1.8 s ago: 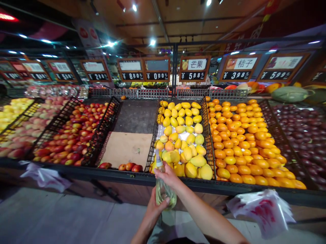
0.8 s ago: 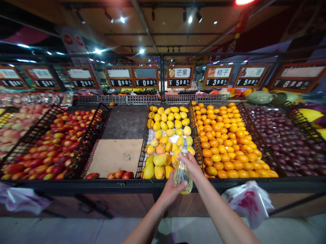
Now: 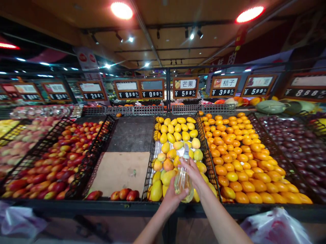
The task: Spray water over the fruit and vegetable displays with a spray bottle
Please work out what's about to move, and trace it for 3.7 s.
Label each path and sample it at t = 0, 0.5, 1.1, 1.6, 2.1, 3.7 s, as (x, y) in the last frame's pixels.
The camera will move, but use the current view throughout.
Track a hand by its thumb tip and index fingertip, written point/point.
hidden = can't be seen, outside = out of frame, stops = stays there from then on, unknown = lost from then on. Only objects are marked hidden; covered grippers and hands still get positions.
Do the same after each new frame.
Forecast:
clear spray bottle: (184, 180) (184, 166) (160, 155) (186, 151) (166, 146) outside
left hand: (187, 189)/(180, 176) (185, 174)/(183, 166) (163, 161)/(158, 157) (187, 156)/(185, 151) (168, 149)/(164, 147) outside
right hand: (180, 159)/(181, 157) (182, 149)/(184, 149) (153, 141)/(155, 141) (185, 136)/(187, 138) unknown

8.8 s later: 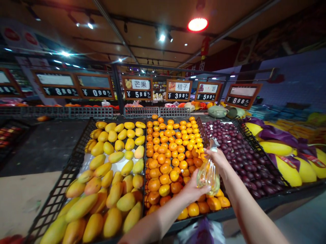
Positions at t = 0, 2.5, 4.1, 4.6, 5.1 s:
clear spray bottle: (209, 172) outside (300, 221) (324, 225) (325, 216)

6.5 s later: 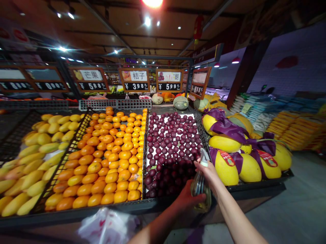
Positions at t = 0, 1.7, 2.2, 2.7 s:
clear spray bottle: (201, 186) (180, 156) (153, 151) (197, 148)
left hand: (204, 197)/(200, 184) (183, 162)/(181, 156) (155, 152)/(151, 148) (201, 154)/(197, 147)
right hand: (191, 161)/(195, 161) (170, 139)/(174, 138) (138, 139)/(143, 135) (188, 130)/(190, 129)

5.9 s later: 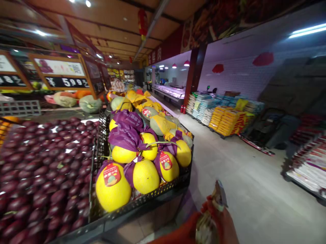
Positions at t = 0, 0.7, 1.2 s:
clear spray bottle: hidden (147, 214) (193, 184)

